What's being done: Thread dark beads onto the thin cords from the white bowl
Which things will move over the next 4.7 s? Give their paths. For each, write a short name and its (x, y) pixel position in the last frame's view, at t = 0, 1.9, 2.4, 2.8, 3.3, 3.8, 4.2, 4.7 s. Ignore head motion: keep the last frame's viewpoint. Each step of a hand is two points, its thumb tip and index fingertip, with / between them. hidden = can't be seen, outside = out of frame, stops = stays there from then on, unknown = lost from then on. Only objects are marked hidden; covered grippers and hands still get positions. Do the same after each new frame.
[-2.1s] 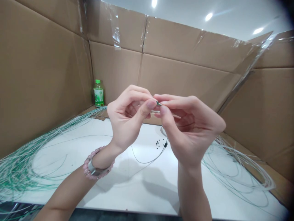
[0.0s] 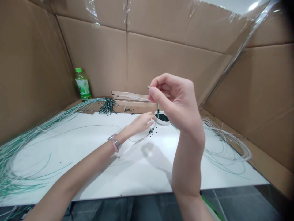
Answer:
thin green and white cord pair: (145, 138) (142, 143) (134, 150) (134, 148) (135, 148) (134, 148) (136, 142) (132, 149)
small dark bead: hidden hidden (134, 79) (136, 81) (137, 81) (139, 83) (141, 82) (138, 81)
right hand: (151, 89)/(151, 95) (150, 87)/(151, 90) (143, 92)/(143, 94) (142, 92)/(141, 92) (143, 93)/(142, 94) (143, 91)/(140, 93) (147, 88)/(142, 89) (147, 86)/(142, 93)

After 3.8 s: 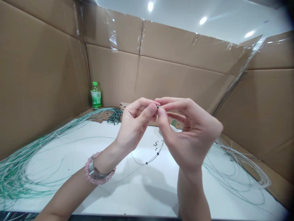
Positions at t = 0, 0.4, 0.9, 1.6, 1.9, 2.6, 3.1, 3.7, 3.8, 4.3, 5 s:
thin green and white cord pair: (153, 160) (153, 155) (151, 161) (152, 162) (153, 161) (149, 160) (150, 162) (151, 158) (150, 158) (151, 157) (157, 152)
small dark bead: (158, 107) (158, 106) (156, 105) (158, 108) (157, 107) (159, 109) (159, 108) (157, 107) (157, 106) (162, 113) (169, 121)
left hand: (161, 104)/(159, 108) (157, 105)/(160, 106) (157, 104)/(157, 105) (159, 107)/(161, 108) (157, 109)/(160, 108) (159, 109)/(161, 110) (159, 110)/(161, 110) (158, 106)/(159, 108) (156, 106)/(160, 108) (151, 102)/(152, 105) (160, 130)/(160, 129)
right hand: (159, 112)/(159, 115) (162, 110)/(160, 112) (163, 109)/(161, 115) (164, 112)/(161, 117) (167, 111)/(161, 117) (167, 113)/(163, 118) (165, 112)/(161, 117) (160, 111)/(157, 115) (160, 111)/(157, 115) (157, 115)/(157, 117) (165, 105)/(165, 108)

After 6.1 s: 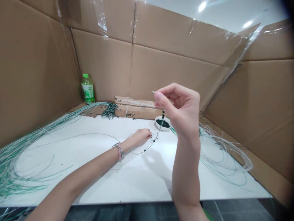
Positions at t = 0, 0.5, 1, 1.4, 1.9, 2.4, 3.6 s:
thin green and white cord pair: (150, 146) (148, 143) (142, 150) (143, 154) (143, 151) (136, 151) (136, 156)
small dark bead: hidden (149, 95) (147, 94) (149, 99) (147, 103) (143, 95) (145, 97)
left hand: (154, 138)/(152, 137) (149, 95)/(151, 98) (150, 96)/(150, 97) (151, 100)/(151, 101) (146, 105)/(151, 106) (143, 97)/(144, 98) (142, 98)/(144, 103)
right hand: (154, 94)/(156, 100) (162, 91)/(160, 93) (152, 100)/(150, 102) (152, 106)/(151, 107) (151, 107)/(147, 110) (150, 97)/(148, 100) (146, 103)/(144, 105)

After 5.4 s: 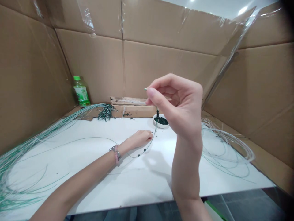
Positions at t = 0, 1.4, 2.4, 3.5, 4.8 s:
thin green and white cord pair: (148, 146) (117, 160) (124, 162) (116, 162) (109, 163)
small dark bead: hidden (125, 92) (129, 99) (125, 96) (121, 93)
left hand: (154, 140)/(152, 139) (126, 92)/(128, 95) (128, 102)/(130, 102) (124, 98)/(125, 100) (118, 93)/(122, 97)
right hand: (148, 90)/(152, 98) (130, 96)/(126, 100) (135, 106)/(128, 106) (134, 101)/(123, 105) (129, 100)/(110, 103)

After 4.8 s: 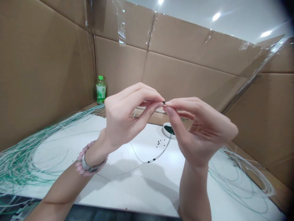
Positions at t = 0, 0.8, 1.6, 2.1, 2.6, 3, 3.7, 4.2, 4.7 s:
thin green and white cord pair: (152, 161) (152, 162) (158, 163) (158, 164) (155, 162) (157, 159) (157, 159) (157, 162) (159, 155)
small dark bead: (164, 103) (163, 102) (168, 107) (169, 109) (168, 107) (167, 106) (165, 105) hidden hidden
left hand: (160, 102)/(166, 107) (157, 102)/(163, 105) (164, 103)/(169, 109) (162, 105)/(168, 113) (163, 104)/(165, 111) (163, 103)/(167, 110) (163, 102)/(161, 110) (166, 106)/(163, 114) (156, 99)/(153, 106)
right hand: (169, 110)/(165, 112) (165, 112)/(160, 114) (172, 115)/(169, 114) (176, 113)/(167, 117) (174, 112)/(169, 113) (172, 111)/(168, 115) (170, 110)/(168, 110) (166, 110)/(167, 113) (169, 114)/(169, 119)

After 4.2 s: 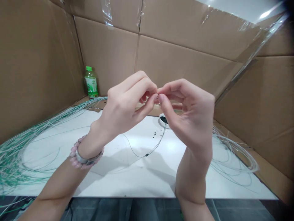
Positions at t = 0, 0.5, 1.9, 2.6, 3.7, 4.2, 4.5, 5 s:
thin green and white cord pair: (150, 153) (152, 145) (152, 135) (153, 135) (163, 138) (167, 139) (165, 136) (155, 157)
left hand: (158, 92)/(155, 101) (147, 85)/(144, 93) (172, 99)/(169, 105) (172, 101)/(170, 109) (155, 135)/(153, 133) unknown
right hand: (159, 97)/(159, 100) (162, 102)/(162, 107) (173, 78)/(174, 84) (175, 77)/(176, 85) (191, 75)/(188, 78) (183, 77)/(180, 83) (181, 80)/(181, 84) (167, 92)/(166, 94)

